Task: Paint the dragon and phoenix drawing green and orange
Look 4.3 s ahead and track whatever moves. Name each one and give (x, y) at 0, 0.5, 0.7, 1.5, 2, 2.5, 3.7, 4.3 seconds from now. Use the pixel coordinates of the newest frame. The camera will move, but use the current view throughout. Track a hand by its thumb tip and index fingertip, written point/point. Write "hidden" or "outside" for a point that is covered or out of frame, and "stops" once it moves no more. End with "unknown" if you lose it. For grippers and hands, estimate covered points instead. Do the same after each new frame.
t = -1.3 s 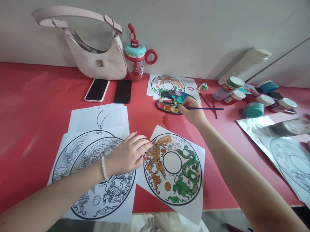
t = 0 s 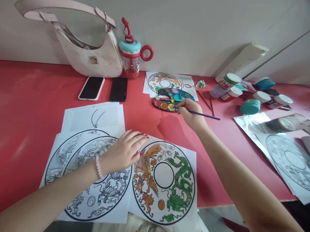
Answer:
dark blue paintbrush: (195, 113) (188, 106) (187, 106) (189, 101) (193, 102) (216, 157) (199, 169) (197, 170)
green and orange dragon and phoenix drawing sheet: (164, 180) (164, 180) (164, 180) (164, 180) (164, 180) (162, 165) stops
left hand: (140, 151)/(149, 140) (140, 151)/(149, 140) (140, 152)/(149, 140) (140, 152)/(149, 140) (139, 150)/(149, 138) (138, 147)/(142, 134) (137, 147)/(143, 138) (138, 147)/(144, 137)
right hand: (180, 110)/(177, 109) (175, 105)/(173, 105) (174, 105)/(172, 106) (174, 102)/(173, 104) (177, 103)/(177, 106) (191, 140)/(194, 148) (177, 154)/(186, 163) (175, 156)/(183, 164)

